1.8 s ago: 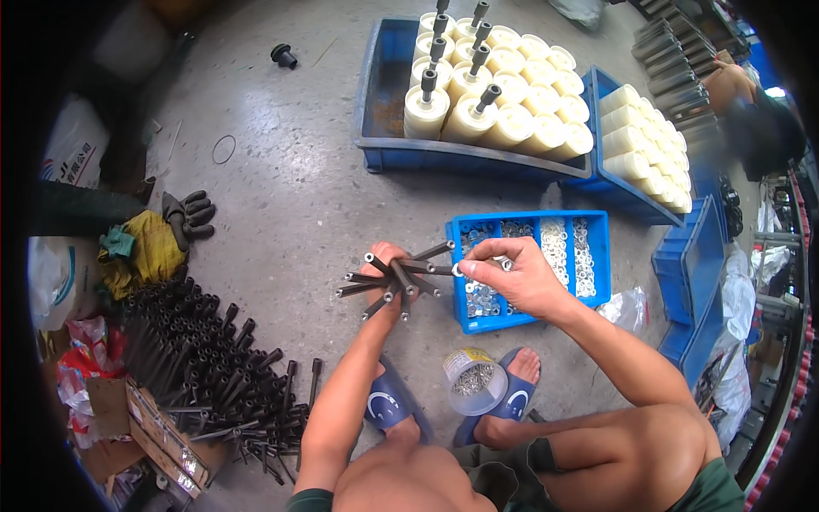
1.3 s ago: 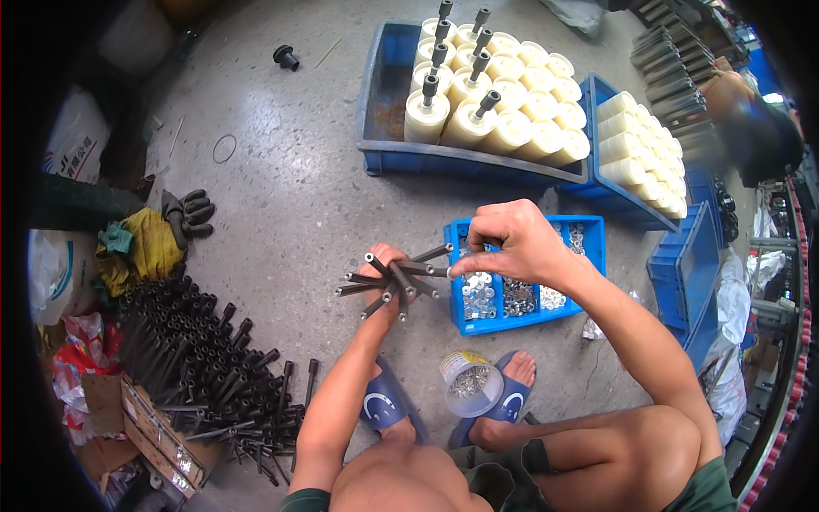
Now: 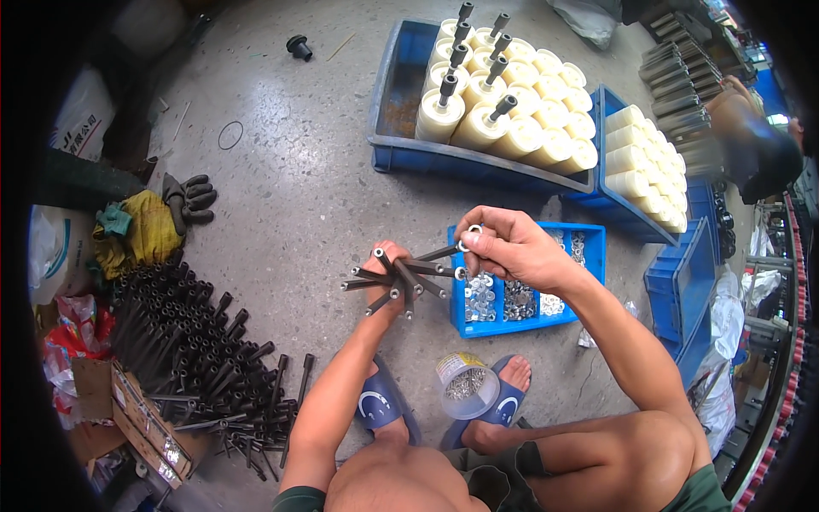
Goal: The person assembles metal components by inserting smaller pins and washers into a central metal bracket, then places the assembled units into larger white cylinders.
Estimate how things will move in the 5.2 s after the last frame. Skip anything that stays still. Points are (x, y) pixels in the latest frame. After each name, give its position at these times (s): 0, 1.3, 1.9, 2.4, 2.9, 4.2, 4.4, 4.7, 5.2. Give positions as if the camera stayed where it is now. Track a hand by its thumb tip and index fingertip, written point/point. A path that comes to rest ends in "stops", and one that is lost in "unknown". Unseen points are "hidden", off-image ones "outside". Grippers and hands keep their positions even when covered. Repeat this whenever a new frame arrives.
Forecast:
handful of small washers: (476, 233) hidden hidden (527, 247) (505, 262) (486, 281) (495, 273) (495, 268) (458, 280)
right hand: (463, 236)/(458, 242) (436, 278)/(471, 241) (432, 265)/(467, 220) (489, 246)/(495, 251) (505, 252)/(487, 254) (480, 266)/(472, 278) (468, 272)/(454, 277) (468, 266)/(450, 276) (432, 291)/(432, 275)

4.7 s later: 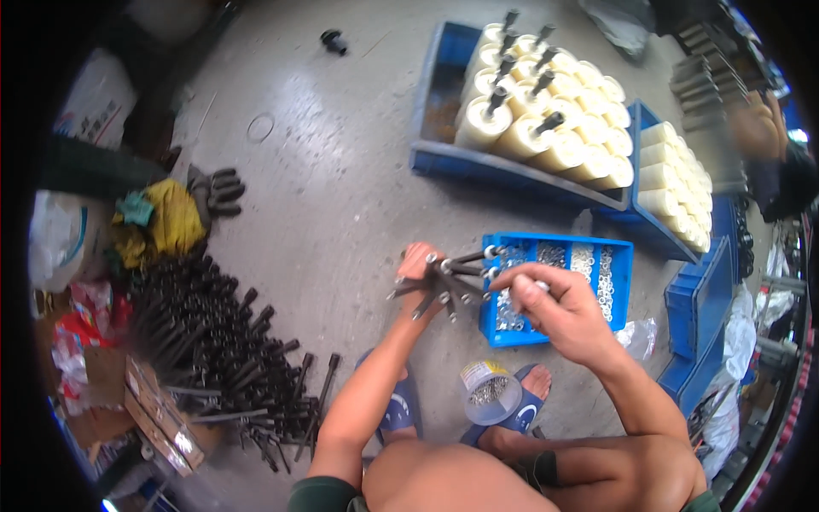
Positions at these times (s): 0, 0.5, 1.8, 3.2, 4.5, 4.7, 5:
handful of small washers: (540, 287) (502, 295) (531, 327) (508, 279) (500, 264) (498, 252) (481, 254)
right hand: (515, 283)/(495, 290) (475, 304)/(476, 288) (492, 319)/(488, 324) (462, 285)/(466, 281) (454, 280)/(484, 272) (482, 246)/(467, 248) (461, 230)/(451, 240)

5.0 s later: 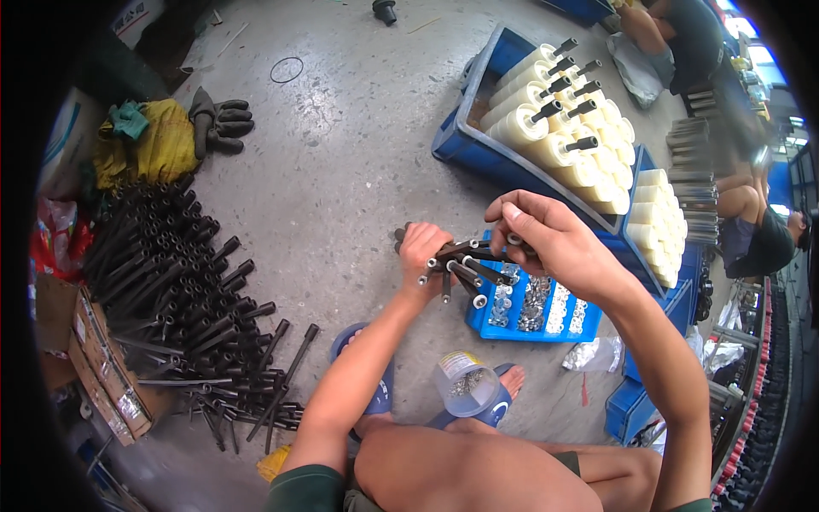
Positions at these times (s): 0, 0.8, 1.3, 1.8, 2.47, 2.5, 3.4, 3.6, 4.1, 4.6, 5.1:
handful of small washers: (516, 239) (488, 226) (508, 225) (517, 249) (529, 284) (529, 287) hidden hidden hidden hidden (476, 227)
right hand: (505, 213)/(486, 221) (469, 236)/(455, 235) (475, 242)/(484, 237) (469, 254)/(492, 239) (504, 286)/(498, 276) (499, 298)/(493, 287) (459, 295)/(498, 274) (467, 299)/(501, 255) (511, 256)/(498, 242) (437, 264)/(450, 246) (462, 237)/(448, 204)

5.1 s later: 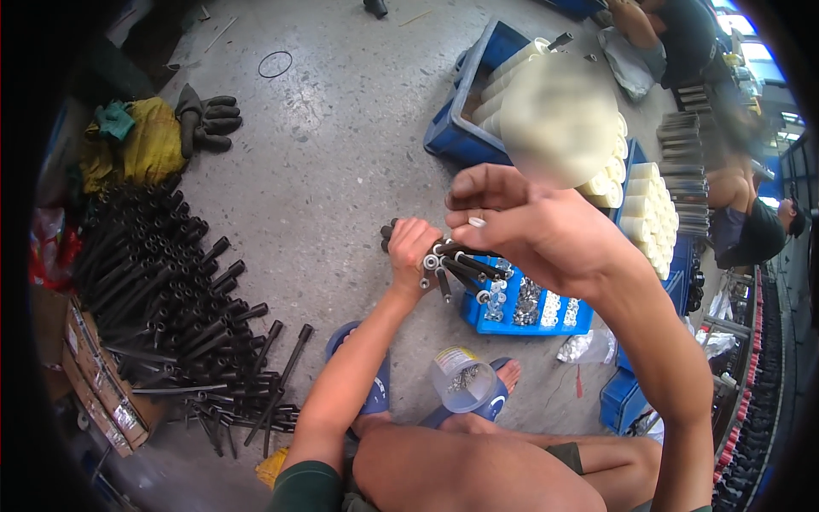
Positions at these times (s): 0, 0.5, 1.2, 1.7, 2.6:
bundle of black metal rods: (444, 257) (432, 259) (433, 251) (432, 251) (415, 262)
left hand: (454, 249)/(435, 242) (454, 249)/(435, 242) (456, 246)/(441, 239) (448, 246)/(437, 241) (438, 258)/(431, 254)
right hand: (463, 233)/(446, 200) (437, 277)/(431, 279) (434, 270)/(436, 232) (433, 281)/(423, 259) (527, 296)/(533, 284)

